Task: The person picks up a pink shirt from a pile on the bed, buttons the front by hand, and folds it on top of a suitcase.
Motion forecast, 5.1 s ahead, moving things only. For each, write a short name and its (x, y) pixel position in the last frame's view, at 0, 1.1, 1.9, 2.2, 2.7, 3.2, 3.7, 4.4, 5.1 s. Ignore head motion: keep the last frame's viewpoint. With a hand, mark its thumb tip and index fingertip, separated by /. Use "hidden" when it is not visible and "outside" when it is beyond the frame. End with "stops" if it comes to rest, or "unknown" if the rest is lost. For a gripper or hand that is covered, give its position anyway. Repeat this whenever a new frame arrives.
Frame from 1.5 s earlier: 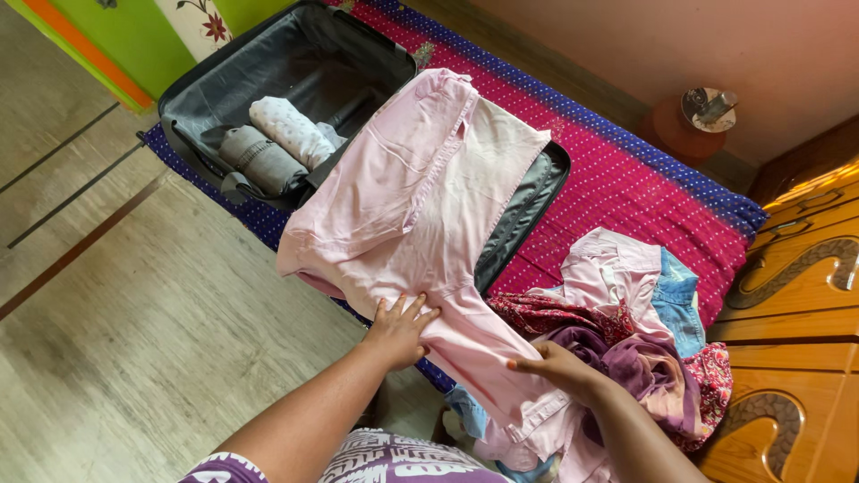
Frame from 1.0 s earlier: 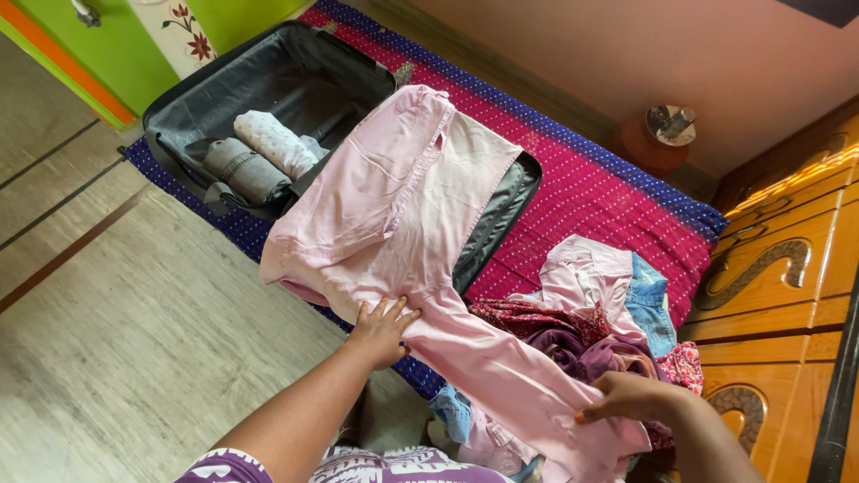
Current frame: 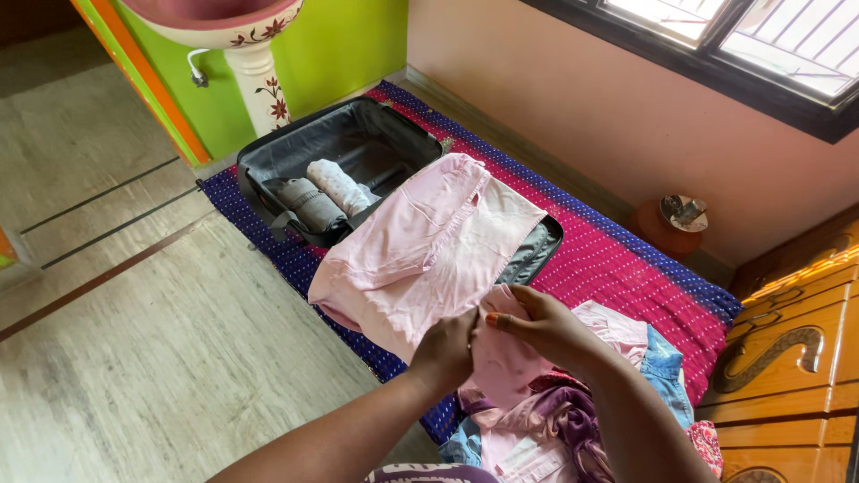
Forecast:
pink long-sleeved shirt: (432, 268) (382, 231) (382, 226) (364, 215) (342, 221) (340, 221) (360, 236) (357, 234) (355, 246)
left hand: (481, 329)/(482, 319) (330, 225)/(344, 214) (272, 170)/(296, 170) (244, 147)/(273, 150) (191, 157)/(225, 163) (187, 169)/(216, 174) (172, 165)/(196, 169) (139, 195)/(143, 199) (139, 218)/(143, 218)
right hand: (493, 319)/(499, 287) (426, 276)/(427, 274) (404, 294)/(412, 279) (373, 292)/(386, 264) (329, 304)/(345, 275) (449, 243)/(450, 236) (492, 213)/(502, 208) (467, 154)/(469, 154) (418, 205)/(417, 199)

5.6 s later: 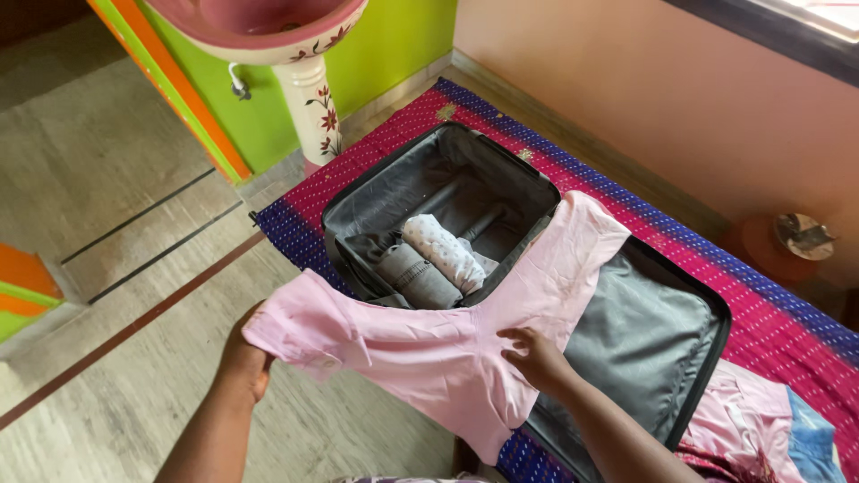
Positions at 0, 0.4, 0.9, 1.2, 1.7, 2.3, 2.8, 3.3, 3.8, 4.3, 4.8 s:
pink long-sleeved shirt: (483, 329) (490, 332) (466, 342) (489, 334) (557, 314) (587, 297) (575, 283) (563, 289) (549, 294) (559, 312) (526, 328)
left hand: (276, 306)/(286, 296) (332, 302)/(351, 290) (357, 302)/(373, 289) (425, 335)/(431, 313) (462, 346)/(464, 324) (526, 424)/(528, 393) (533, 379)/(541, 337) (506, 367)/(519, 346) (507, 367)/(517, 345) (485, 380)/(475, 355) (437, 389)/(435, 382)
right hand: (504, 356)/(501, 336) (417, 367)/(412, 354) (470, 361)/(458, 342) (554, 294)/(536, 278) (738, 216)/(707, 188) (742, 170)/(725, 158) (686, 163)/(684, 150) (637, 185)/(640, 176) (634, 245)/(642, 226) (665, 333)/(658, 320) (606, 410)/(593, 407)

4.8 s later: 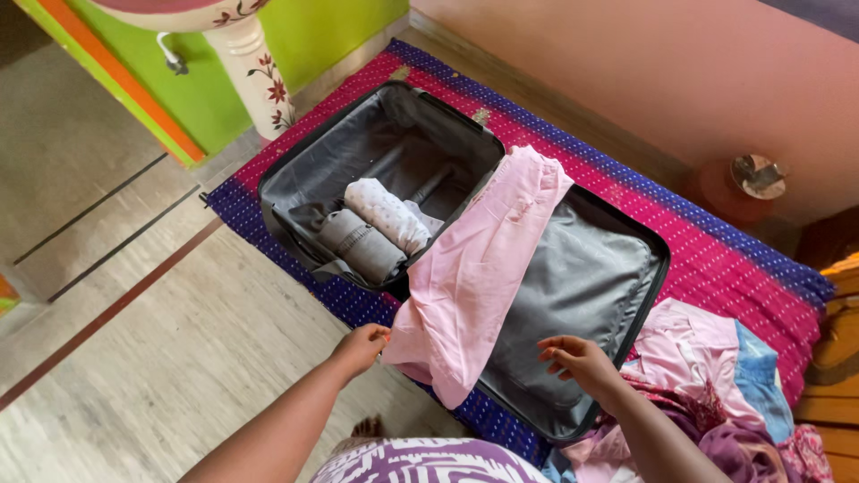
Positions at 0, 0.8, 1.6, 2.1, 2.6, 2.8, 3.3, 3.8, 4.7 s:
pink long-sleeved shirt: (476, 275) (488, 265) (468, 304) (450, 298) (439, 302) (441, 301) (443, 303) (439, 309) (446, 291)
left hand: (387, 337)/(388, 332) (397, 338)/(406, 321) (387, 358)/(394, 346) (358, 348)/(393, 342) (348, 351)/(392, 344) (345, 350)/(389, 344) (367, 343)/(403, 339) (359, 375)/(392, 350) (382, 295)/(378, 279)
right hand: (550, 348)/(540, 346) (449, 386)/(452, 383) (477, 401)/(493, 369) (461, 405)/(465, 368) (444, 379)/(452, 372) (444, 403)/(462, 366) (433, 412)/(427, 396) (415, 448)/(425, 400) (467, 367)/(479, 348)

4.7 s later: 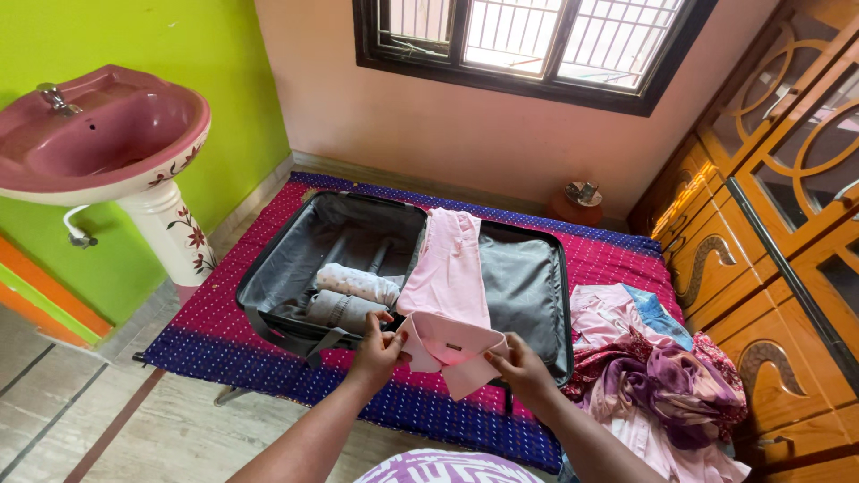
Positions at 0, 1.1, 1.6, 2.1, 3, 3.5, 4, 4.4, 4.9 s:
pink long-sleeved shirt: (448, 306) (453, 299) (461, 300) (450, 291) (434, 282) (434, 274) (431, 278) (431, 272) (453, 271)
left hand: (405, 330)/(394, 324) (426, 354)/(425, 342) (426, 343)/(408, 324) (423, 328)/(429, 330) (410, 342)/(416, 328) (410, 318)/(410, 301) (405, 332)/(408, 307) (416, 314)/(411, 319) (451, 345)/(445, 293)
right hand: (489, 352)/(488, 339) (501, 358)/(492, 346) (502, 344)/(506, 327) (490, 341)/(487, 342) (476, 344)/(473, 323) (476, 332)/(462, 316) (468, 340)/(451, 330) (449, 338)/(451, 325) (466, 315)/(466, 321)

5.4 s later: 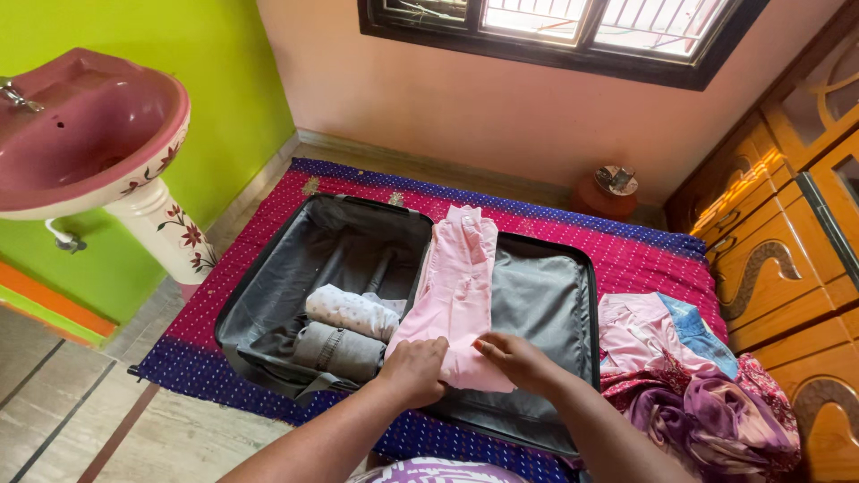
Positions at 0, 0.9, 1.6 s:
left hand: (439, 381)/(438, 356) (438, 371)/(433, 331) (423, 351)/(437, 322)
right hand: (475, 347)/(472, 344) (452, 355)/(455, 313) (459, 367)/(456, 335)

